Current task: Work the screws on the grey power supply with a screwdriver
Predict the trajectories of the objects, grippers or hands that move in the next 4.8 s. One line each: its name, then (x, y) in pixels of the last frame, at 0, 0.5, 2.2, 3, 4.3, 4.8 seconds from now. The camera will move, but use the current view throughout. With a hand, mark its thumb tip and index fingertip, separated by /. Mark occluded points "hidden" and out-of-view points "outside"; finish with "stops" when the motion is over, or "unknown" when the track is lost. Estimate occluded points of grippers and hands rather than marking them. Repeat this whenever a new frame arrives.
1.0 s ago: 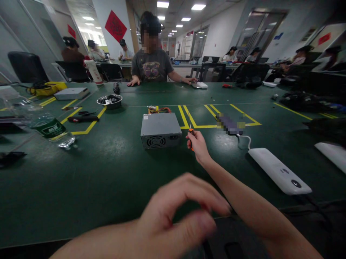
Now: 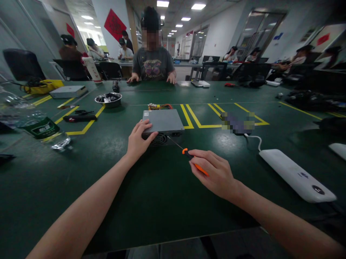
orange and black screwdriver: (189, 156) (189, 152) (185, 155) (184, 152) stops
right hand: (194, 165)/(189, 164) (191, 170)/(190, 172) (182, 180)/(181, 167) (184, 161)/(185, 150) (183, 146)/(179, 151) (183, 146)/(179, 150)

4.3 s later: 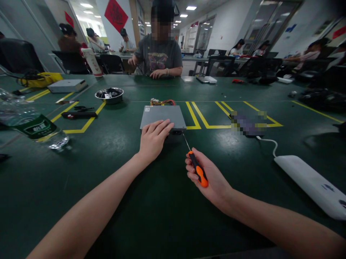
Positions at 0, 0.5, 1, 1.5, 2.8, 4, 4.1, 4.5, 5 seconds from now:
orange and black screwdriver: (194, 159) (193, 158) (192, 159) (192, 159) (184, 162) (178, 159) stops
left hand: (167, 133)/(176, 124) (168, 132)/(169, 123) stops
right hand: (193, 151)/(187, 157) (192, 151)/(187, 155) (191, 153)/(187, 156) (191, 153)/(188, 157) (184, 157)/(178, 162) (176, 156)/(173, 159) (175, 156)/(175, 159) stops

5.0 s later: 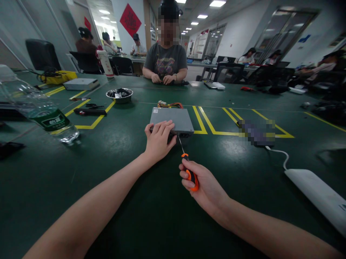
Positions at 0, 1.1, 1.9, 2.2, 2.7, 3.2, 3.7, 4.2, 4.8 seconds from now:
orange and black screwdriver: (187, 162) (186, 162) (187, 162) (185, 162) (186, 162) (186, 162) (188, 162) (195, 165) (196, 162)
right hand: (184, 159)/(183, 161) (186, 158)/(181, 161) (185, 157)/(183, 160) (187, 157)/(180, 159) (186, 157)/(181, 159) (186, 157)/(183, 159) (187, 156)/(182, 159) (197, 159)/(189, 163) (197, 157)/(190, 160)

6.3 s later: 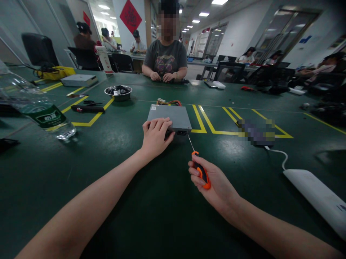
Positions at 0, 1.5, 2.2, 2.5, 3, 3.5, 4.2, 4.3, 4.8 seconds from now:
orange and black screwdriver: (197, 160) (195, 161) (199, 157) (200, 154) (187, 157) stops
left hand: (172, 133)/(173, 124) (173, 132)/(173, 125) (172, 132)/(172, 124) (172, 132)/(172, 124) (168, 131)/(168, 123) stops
right hand: (194, 154)/(193, 158) (194, 154)/(189, 157) (193, 161)/(195, 144) (195, 167)/(196, 148) (180, 188)/(179, 172) (182, 186)/(178, 172) (183, 186)/(177, 173) (184, 186)/(181, 174) (184, 179)/(183, 173)

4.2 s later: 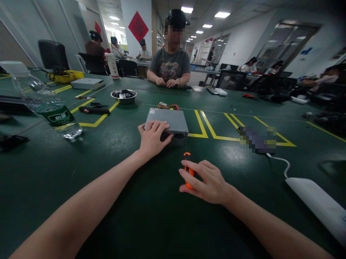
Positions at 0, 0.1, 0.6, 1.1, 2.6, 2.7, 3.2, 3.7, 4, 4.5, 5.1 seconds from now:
orange and black screwdriver: (188, 160) (191, 161) (190, 162) (188, 162) (187, 152) (182, 157) (173, 161) stops
right hand: (184, 189)/(179, 175) (184, 188)/(182, 176) (185, 181)/(184, 175) (187, 178)/(180, 174) (186, 165)/(184, 157) (181, 174)/(177, 163) (167, 192)/(169, 177) (169, 190)/(169, 179) (171, 188)/(166, 176) (174, 188)/(169, 177) (170, 190)/(172, 179)

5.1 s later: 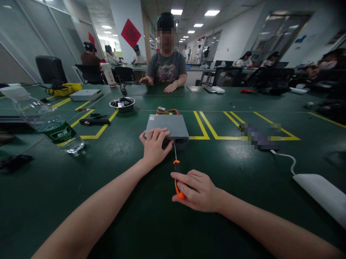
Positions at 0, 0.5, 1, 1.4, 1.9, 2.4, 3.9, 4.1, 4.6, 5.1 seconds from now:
orange and black screwdriver: (177, 169) (179, 166) (180, 166) (184, 165) (182, 164) (184, 164) (184, 161) (181, 164) (185, 161) (186, 161)
right hand: (177, 201)/(177, 189) (178, 201)/(178, 183) (181, 197)/(181, 185) (184, 181)/(179, 178) (183, 181)/(177, 177) (185, 177)/(183, 178) (186, 180)/(179, 175) (186, 182)/(178, 177) (188, 179)/(182, 174) (188, 179)/(183, 174)

